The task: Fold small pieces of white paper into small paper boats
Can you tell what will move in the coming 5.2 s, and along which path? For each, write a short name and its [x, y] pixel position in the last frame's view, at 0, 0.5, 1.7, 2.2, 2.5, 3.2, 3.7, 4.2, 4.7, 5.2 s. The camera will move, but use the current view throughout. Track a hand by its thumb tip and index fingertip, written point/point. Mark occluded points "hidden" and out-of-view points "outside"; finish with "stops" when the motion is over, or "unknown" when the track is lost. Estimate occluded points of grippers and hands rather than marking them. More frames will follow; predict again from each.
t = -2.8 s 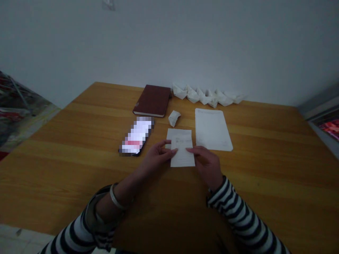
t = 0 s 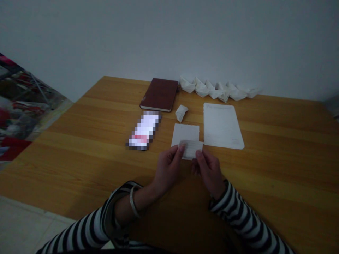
small white paper being folded: [191, 150] [191, 149] [190, 145] [189, 151] [189, 152] [195, 149] [195, 150] [189, 154] [193, 156] [194, 157]
left hand: [185, 146]/[189, 157] [196, 154]/[195, 153] [187, 146]/[181, 164] [189, 149]/[191, 146] [189, 149]/[192, 151] [201, 171]/[204, 150] [189, 148]/[194, 148] [188, 148]/[194, 149] [192, 151]/[199, 144] [194, 153]/[197, 141]
right hand: [197, 151]/[195, 161] [199, 152]/[197, 164] [198, 150]/[196, 151] [197, 151]/[196, 141] [198, 151]/[197, 147] [195, 153]/[199, 154] [199, 158]/[193, 153] [193, 160]/[182, 160] [198, 154]/[196, 156] [201, 151]/[200, 153]

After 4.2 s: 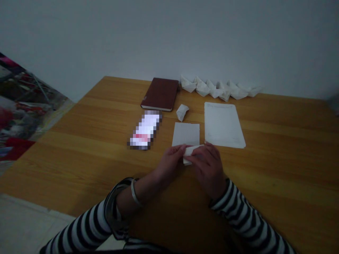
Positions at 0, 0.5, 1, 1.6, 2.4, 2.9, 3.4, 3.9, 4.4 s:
left hand: [189, 147]/[196, 148] [193, 150]/[200, 143] [195, 152]/[199, 140] [192, 148]/[201, 146] [190, 148]/[201, 147] [184, 144]/[195, 145] [185, 145]/[194, 145] [190, 148]/[195, 147] [189, 149]/[195, 147]
right hand: [194, 159]/[183, 159] [199, 153]/[198, 155] [202, 150]/[202, 152] [200, 153]/[200, 155] [200, 153]/[200, 156] [203, 150]/[201, 155] [197, 153]/[197, 157] [198, 154]/[198, 159] [197, 154]/[199, 160]

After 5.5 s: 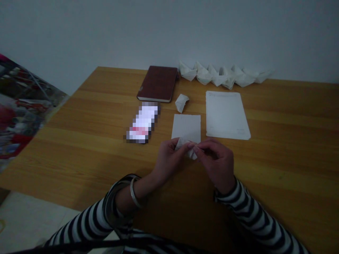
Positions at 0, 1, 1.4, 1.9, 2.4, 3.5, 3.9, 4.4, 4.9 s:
small white paper being folded: [188, 148] [188, 148] [195, 150] [197, 154] [193, 155] [194, 153] [191, 153] [189, 152] [189, 151]
left hand: [194, 143]/[194, 147] [180, 128]/[192, 139] [192, 153]/[198, 138] [193, 151]/[191, 150] [195, 150]/[189, 155] [191, 145]/[199, 146] [190, 144]/[198, 145] [186, 138]/[195, 146] [187, 140]/[195, 141]
right hand: [195, 148]/[195, 152] [195, 147]/[197, 151] [199, 144]/[199, 145] [196, 154]/[190, 148] [198, 147]/[195, 140] [202, 155]/[193, 152] [199, 156]/[191, 157] [197, 156]/[188, 157] [196, 153]/[188, 154]

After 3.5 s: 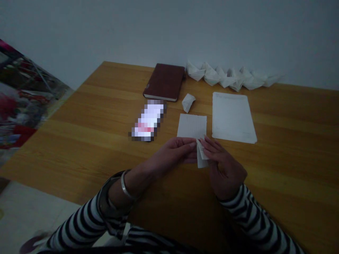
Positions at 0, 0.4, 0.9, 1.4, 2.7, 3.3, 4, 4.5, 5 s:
small white paper being folded: [202, 154] [199, 154] [197, 153] [196, 152] [198, 147] [201, 149] [202, 152] [197, 160] [193, 151]
left hand: [200, 145]/[207, 147] [198, 145]/[206, 147] [195, 138]/[203, 147] [195, 141]/[203, 142] [198, 142]/[196, 125] [200, 144]/[198, 156] [199, 144]/[195, 158] [200, 143]/[193, 160] [194, 141]/[191, 151]
right hand: [209, 157]/[201, 153] [206, 158]/[199, 158] [204, 157]/[196, 158] [202, 154]/[195, 155] [200, 150]/[198, 150] [210, 145]/[205, 160] [207, 146]/[204, 162] [197, 157]/[202, 171] [198, 152]/[193, 163]

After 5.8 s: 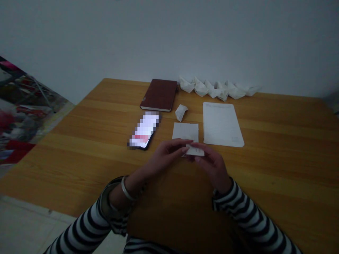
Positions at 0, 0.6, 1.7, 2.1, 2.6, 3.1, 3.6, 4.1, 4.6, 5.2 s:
left hand: [187, 151]/[193, 144] [186, 152]/[190, 151] [190, 149]/[189, 149] [191, 150]/[188, 153] [189, 146]/[192, 143] [188, 151]/[193, 149] [193, 152]/[192, 147] [193, 152]/[192, 148] [193, 150]/[188, 139] [189, 146]/[185, 134]
right hand: [195, 157]/[192, 147] [197, 154]/[193, 151] [195, 153]/[201, 160] [194, 153]/[198, 150] [199, 149]/[200, 156] [194, 151]/[201, 158] [195, 150]/[201, 158] [196, 150]/[200, 144] [196, 151]/[197, 146] [195, 151]/[195, 141]

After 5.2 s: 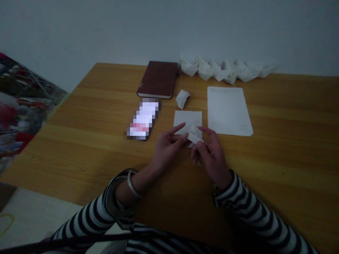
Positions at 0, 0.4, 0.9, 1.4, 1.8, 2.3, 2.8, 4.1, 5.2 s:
small white paper being folded: [194, 135] [193, 137] [191, 143] [189, 144] [192, 142] [194, 147] [189, 147] [196, 149] [195, 143]
left hand: [191, 135]/[187, 123] [190, 140]/[190, 140] [191, 141]/[196, 139] [187, 131]/[196, 145] [189, 143]/[191, 151] [190, 146]/[192, 158] [192, 146]/[193, 155] [193, 142]/[204, 144] [195, 140]/[194, 151]
right hand: [198, 140]/[198, 130] [198, 141]/[192, 141] [198, 143]/[196, 139] [201, 143]/[197, 143] [198, 148]/[191, 141] [198, 143]/[194, 145] [196, 150]/[188, 145] [200, 150]/[201, 163] [201, 142]/[202, 151]

